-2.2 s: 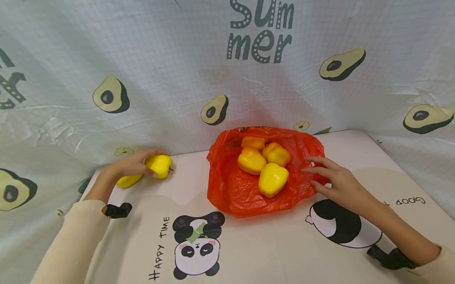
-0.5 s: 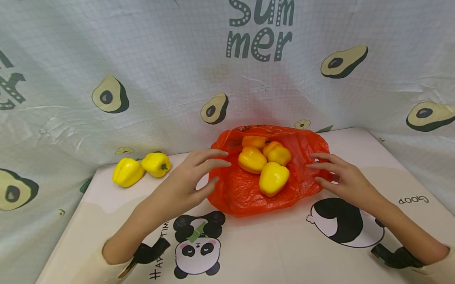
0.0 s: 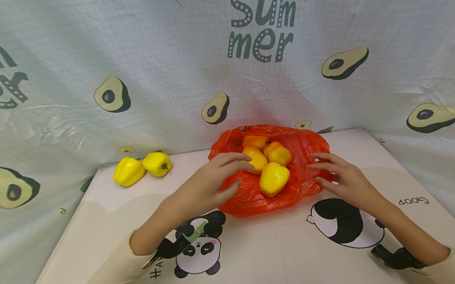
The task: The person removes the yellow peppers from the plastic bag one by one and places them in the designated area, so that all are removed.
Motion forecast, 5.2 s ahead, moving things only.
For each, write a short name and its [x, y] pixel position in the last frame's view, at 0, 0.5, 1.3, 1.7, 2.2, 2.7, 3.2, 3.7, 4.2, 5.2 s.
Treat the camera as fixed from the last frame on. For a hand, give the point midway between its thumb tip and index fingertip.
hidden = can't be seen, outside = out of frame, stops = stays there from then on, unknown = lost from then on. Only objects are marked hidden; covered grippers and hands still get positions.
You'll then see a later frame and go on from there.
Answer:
yellow bell pepper: [274, 179] [274, 179] [274, 179] [274, 179] [274, 180] [272, 181] [266, 183] [262, 184] [261, 175] [259, 170]
left hand: [242, 178] [247, 178] [268, 162] [279, 166] [275, 171] [273, 177] [266, 184] [263, 187] [263, 179] [262, 172]

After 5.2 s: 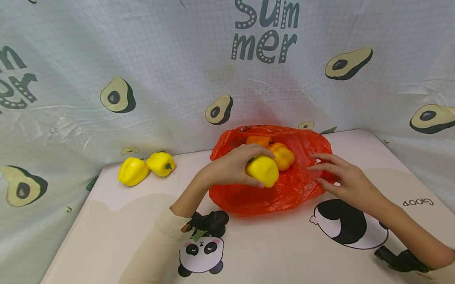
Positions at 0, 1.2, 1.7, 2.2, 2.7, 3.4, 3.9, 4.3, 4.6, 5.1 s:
yellow bell pepper: [262, 170] [250, 170] [236, 165] [224, 165] [216, 167] [205, 169] [196, 174] [192, 175] stops
left hand: [265, 172] [254, 172] [239, 165] [225, 165] [216, 167] [205, 169] [196, 173] [192, 174] stops

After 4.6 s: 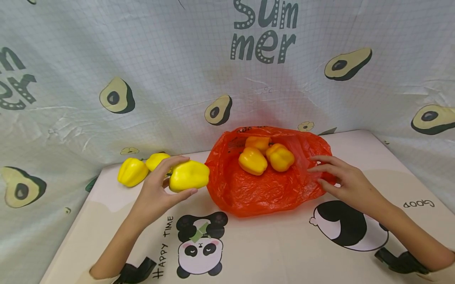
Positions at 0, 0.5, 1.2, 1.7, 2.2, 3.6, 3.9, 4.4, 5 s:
yellow bell pepper: [189, 176] [188, 176] [178, 172] [172, 166] [170, 165] [180, 165] [180, 164] stops
left hand: [189, 175] [187, 175] [178, 171] [171, 166] [167, 164] [176, 165] [177, 164] [178, 164] [180, 161]

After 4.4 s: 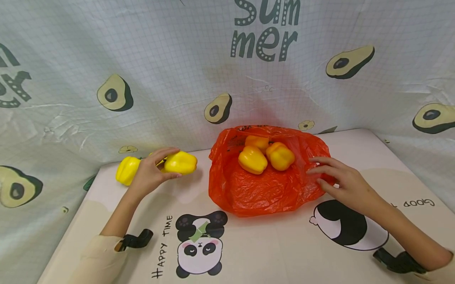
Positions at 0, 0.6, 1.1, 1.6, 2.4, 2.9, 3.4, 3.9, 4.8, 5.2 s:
left hand: [177, 163] [179, 160] [182, 159] [184, 159] [183, 161] [183, 161] [182, 160] [181, 159] [181, 159] [187, 162]

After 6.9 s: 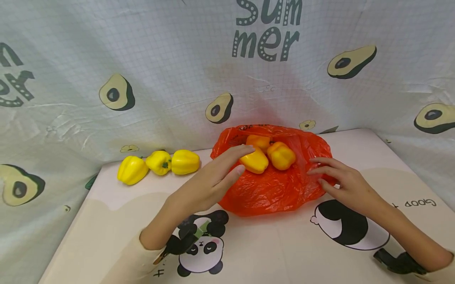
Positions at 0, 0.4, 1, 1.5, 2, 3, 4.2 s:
yellow bell pepper: [282, 156] [282, 156] [282, 156] [282, 156] [282, 157] [279, 162] [277, 166]
left hand: [247, 159] [263, 148] [276, 151] [277, 153] [280, 145] [285, 163] [279, 167]

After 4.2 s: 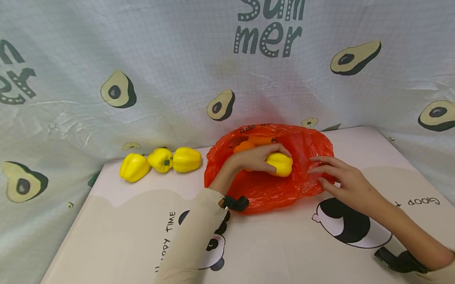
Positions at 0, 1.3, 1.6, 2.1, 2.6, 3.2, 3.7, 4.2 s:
yellow bell pepper: [279, 164] [272, 158] [271, 158] [269, 159] [262, 158] [254, 157] [248, 156] [238, 154]
left hand: [280, 165] [271, 158] [269, 158] [267, 160] [260, 159] [251, 157] [245, 157] [235, 153]

